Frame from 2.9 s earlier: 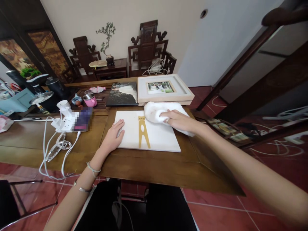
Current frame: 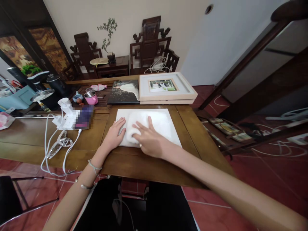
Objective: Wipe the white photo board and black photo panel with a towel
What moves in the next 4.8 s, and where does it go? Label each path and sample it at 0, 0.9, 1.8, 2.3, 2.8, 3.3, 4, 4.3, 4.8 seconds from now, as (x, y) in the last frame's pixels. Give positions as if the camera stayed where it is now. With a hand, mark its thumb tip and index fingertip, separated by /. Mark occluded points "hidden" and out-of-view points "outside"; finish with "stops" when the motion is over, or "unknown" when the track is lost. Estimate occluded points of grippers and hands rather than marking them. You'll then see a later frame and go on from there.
white towel: (148, 126) (147, 127) (138, 131) (143, 114) (149, 111) (181, 146) (171, 125) (178, 147) (152, 117)
left hand: (125, 129)/(128, 121) (123, 128)/(127, 120) (118, 120)/(123, 114) (126, 127)/(128, 120) stops
right hand: (141, 143)/(133, 137) (137, 145)/(129, 140) (135, 152)/(126, 151) (139, 120)/(134, 125) (143, 112)/(136, 114) (190, 165)/(179, 170) (172, 138)/(164, 140) (190, 162)/(180, 168) (146, 129)/(136, 128)

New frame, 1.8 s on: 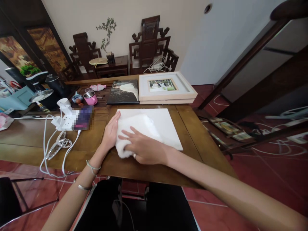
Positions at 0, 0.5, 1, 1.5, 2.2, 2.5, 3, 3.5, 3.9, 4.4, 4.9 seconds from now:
white towel: (138, 131) (143, 114) (148, 111) (181, 146) (171, 125) (178, 147) (152, 117) (150, 126) (146, 117) (151, 113) (150, 141)
left hand: (118, 121)/(123, 114) (126, 127)/(128, 120) (125, 129)/(128, 121) stops
right hand: (135, 152)/(126, 152) (139, 120)/(134, 125) (143, 112)/(136, 114) (191, 165)/(179, 170) (173, 138)/(164, 140) (190, 163)/(180, 168) (146, 129)/(136, 128) (149, 141)/(138, 139) (140, 133)/(131, 128) (156, 128)/(134, 126) (147, 159)/(133, 157)

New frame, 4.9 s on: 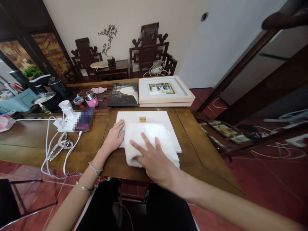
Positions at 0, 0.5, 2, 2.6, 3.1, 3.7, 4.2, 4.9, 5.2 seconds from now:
white towel: (150, 142) (140, 117) (178, 148) (167, 121) (169, 132) (154, 148) (146, 114) (146, 117) (135, 124)
left hand: (124, 131)/(128, 123) (121, 124)/(124, 116) (125, 130)/(128, 124) (125, 130)/(128, 124) (125, 130)/(128, 124) (125, 131)/(129, 124) (124, 129)/(128, 123) (122, 126)/(123, 119) (118, 124)/(117, 115)
right hand: (147, 160)/(133, 158) (135, 131)/(124, 129) (188, 169)/(170, 170) (171, 135)/(155, 133) (170, 145)/(152, 140) (152, 173)/(137, 169) (138, 125)/(130, 121) (140, 128)/(131, 124) (134, 138)/(123, 136)

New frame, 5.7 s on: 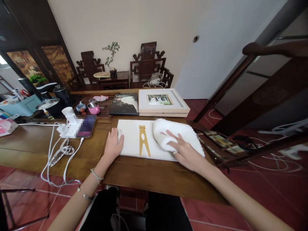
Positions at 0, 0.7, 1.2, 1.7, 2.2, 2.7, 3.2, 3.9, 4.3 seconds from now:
white towel: (176, 135) (145, 141) (196, 147) (193, 148) (176, 152) (179, 159) stops
white photo board: (147, 139) (126, 145) (165, 133) (151, 144) (116, 144) (115, 144) (115, 141) (119, 115) (122, 109)
black photo panel: (125, 103) (125, 103) (125, 103) (125, 103) (125, 103) (125, 103) (123, 104) (118, 95) (118, 92)
left hand: (122, 136)/(119, 128) (108, 127)/(101, 115) (130, 158)/(125, 149) (126, 160)/(126, 154) (99, 161)/(98, 156) (102, 160)/(101, 155) (103, 156)/(102, 152) (113, 124)/(112, 121) (119, 116)/(118, 116)
right hand: (176, 151)/(163, 147) (142, 162)/(134, 162) (180, 127)/(184, 123) (189, 124)/(184, 123) (171, 177)/(177, 177) (129, 113)/(127, 113) (130, 111)/(127, 108) (131, 95)/(129, 96) (132, 92)/(129, 94)

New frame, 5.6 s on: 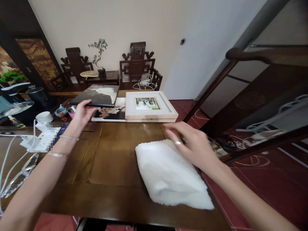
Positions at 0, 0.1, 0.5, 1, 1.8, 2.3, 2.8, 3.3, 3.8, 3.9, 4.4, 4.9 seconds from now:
white towel: (169, 173) (169, 173) (164, 167) (162, 165) (166, 169) (166, 169) (166, 167) (165, 167) (188, 146) (170, 150) (158, 163) (161, 153)
black photo panel: (98, 96) (97, 103) (95, 129) (91, 180) (97, 179) (98, 174) (99, 170) (99, 170) (113, 174) (117, 176) (121, 162) (127, 154)
right hand: (170, 130)/(163, 127) (200, 155)/(198, 154) (194, 178)/(199, 180) (198, 184)/(200, 193) (200, 200)/(211, 202) (152, 199)/(152, 203) (164, 194)/(153, 178) (179, 193)/(154, 175) (208, 170)/(201, 154) (184, 172)/(164, 161) (170, 185)/(158, 177) (176, 171)/(155, 168)

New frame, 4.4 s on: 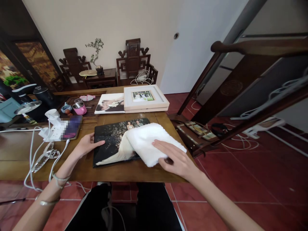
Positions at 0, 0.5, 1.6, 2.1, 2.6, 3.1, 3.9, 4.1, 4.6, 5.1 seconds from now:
white towel: (153, 142) (155, 135) (156, 126) (154, 127) (160, 145) (145, 119) (145, 120) (147, 123) (152, 139) (151, 140)
black photo panel: (123, 142) (127, 137) (131, 138) stops
left hand: (106, 143)/(104, 135) (108, 137)/(101, 136) (113, 139)/(109, 129) (113, 139)/(111, 129) (111, 137)/(109, 128) (109, 137)/(109, 128) stops
right hand: (161, 154)/(151, 148) (166, 145)/(150, 145) (171, 140)/(154, 139) (167, 139)/(150, 139) (168, 157)/(155, 162) (157, 127)/(141, 128) (156, 130)/(140, 129) (158, 134)/(142, 133) (161, 154)/(144, 155) (160, 154)/(145, 157)

